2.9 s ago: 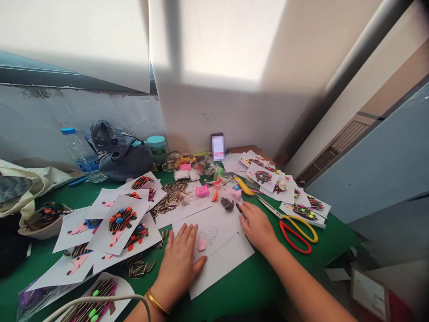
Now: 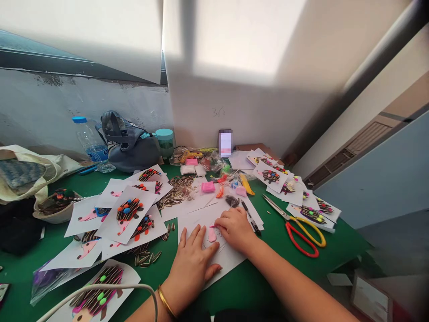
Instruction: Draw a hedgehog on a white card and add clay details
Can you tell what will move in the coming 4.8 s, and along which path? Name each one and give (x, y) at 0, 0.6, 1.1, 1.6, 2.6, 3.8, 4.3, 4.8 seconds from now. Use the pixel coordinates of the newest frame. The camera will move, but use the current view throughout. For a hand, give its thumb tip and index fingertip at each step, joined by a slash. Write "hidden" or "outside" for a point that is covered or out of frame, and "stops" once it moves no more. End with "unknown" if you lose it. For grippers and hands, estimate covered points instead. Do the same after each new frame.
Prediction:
pink clay sculpting tool: (216, 226) (214, 226) (216, 225) (215, 235) (226, 221) (221, 234) (224, 247) (223, 247)
left hand: (215, 267)/(220, 245) (215, 266)/(219, 245) (214, 266)/(219, 244) (214, 266)/(218, 242) (218, 259)/(214, 233) (219, 256)/(215, 232) stops
right hand: (218, 223)/(215, 226) (216, 223)/(214, 226) (220, 222)/(218, 225) (219, 237)/(212, 230) (231, 226)/(224, 225) (224, 234)/(217, 237) (223, 245)/(217, 245) (227, 253)/(221, 255)

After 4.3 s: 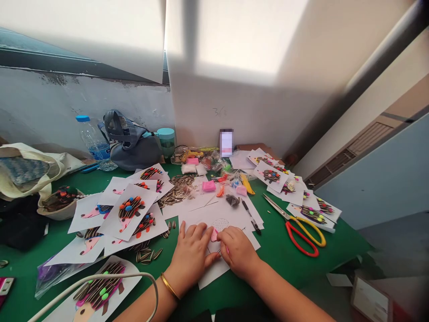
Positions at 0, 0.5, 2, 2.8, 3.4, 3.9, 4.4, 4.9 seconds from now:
pink clay sculpting tool: (224, 245) (223, 245) (227, 227) (226, 226) (229, 230) (229, 233) (231, 235) (234, 234)
right hand: (224, 243)/(217, 243) (227, 251)/(221, 253) (226, 227)/(220, 228) (225, 223)/(219, 229) (227, 227)/(221, 234) (228, 230)/(222, 236) (231, 234)/(223, 235) (232, 235)/(226, 234)

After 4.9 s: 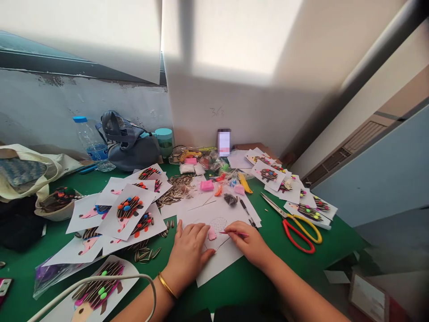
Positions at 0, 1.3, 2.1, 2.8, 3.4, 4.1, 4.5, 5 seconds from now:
pink clay sculpting tool: (231, 233) (222, 233) (218, 232) (219, 230) (227, 232) (219, 231) (220, 228) (228, 239)
right hand: (229, 233)/(223, 232) (215, 233)/(211, 237) (216, 229)/(215, 232) (218, 226)/(217, 230) (223, 231)/(219, 235) (218, 227)/(217, 231) (220, 222)/(219, 228) (225, 238)/(221, 241)

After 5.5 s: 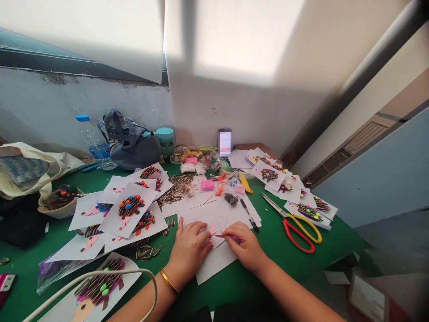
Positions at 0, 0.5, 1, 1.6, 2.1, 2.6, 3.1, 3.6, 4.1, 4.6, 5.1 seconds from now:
pink clay sculpting tool: (229, 237) (227, 242) (229, 236) (228, 239) (226, 243) (224, 242) (222, 244) (219, 246) (222, 242) (225, 237) (220, 245)
right hand: (226, 236)/(222, 238) (225, 238)/(222, 242) (227, 235)/(225, 238) (224, 238)/(223, 242) (222, 242)/(216, 243) (219, 241)/(218, 244) (218, 242)/(217, 245) (218, 241)/(218, 246) (219, 240)/(217, 244) (221, 235)/(221, 239) (219, 241)/(217, 247)

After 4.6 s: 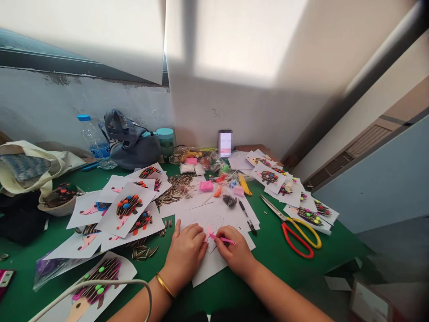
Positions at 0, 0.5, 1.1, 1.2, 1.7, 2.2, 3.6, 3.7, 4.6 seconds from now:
pink clay sculpting tool: (222, 239) (217, 247) (219, 247) (218, 247) (216, 246) (227, 237) (226, 236) (226, 235) (227, 232)
left hand: (205, 241)/(209, 239) (205, 239)/(209, 240) (203, 238)/(207, 239) (203, 238)/(207, 239) (203, 239)/(206, 242) (200, 241)/(208, 237) (203, 241)/(211, 236) (202, 241)/(211, 236) (201, 241)/(213, 231)
right hand: (218, 237)/(218, 241) (216, 243)/(214, 249) (217, 242)/(216, 247) (216, 243)/(215, 249) (218, 242)/(216, 249) (224, 234)/(222, 236) (223, 234)/(215, 231) (223, 233)/(216, 230) (225, 231)/(218, 229)

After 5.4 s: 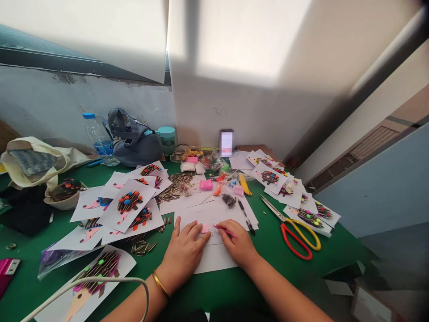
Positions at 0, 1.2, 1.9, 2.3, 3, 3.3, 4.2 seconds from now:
pink clay sculpting tool: (225, 231) (224, 231) (221, 248) (225, 236) (221, 226) (221, 231) (217, 231)
white card with hedgehog sketch and pink clay: (211, 230) (211, 231) (208, 237) (210, 239) stops
blank white paper sheet: (216, 253) (216, 254) (212, 263) (214, 265) (216, 268) stops
left hand: (202, 243)/(211, 235) (206, 242)/(209, 228) (206, 241)/(205, 217) (202, 240)/(204, 216) (204, 243)/(205, 226) (205, 244)/(210, 234) (204, 242)/(209, 234)
right hand: (222, 230)/(216, 228) (222, 231)/(216, 229) (218, 245)/(211, 244) (222, 233)/(215, 229) (217, 226)/(210, 225) (216, 229)/(210, 231) (223, 249)/(214, 236)

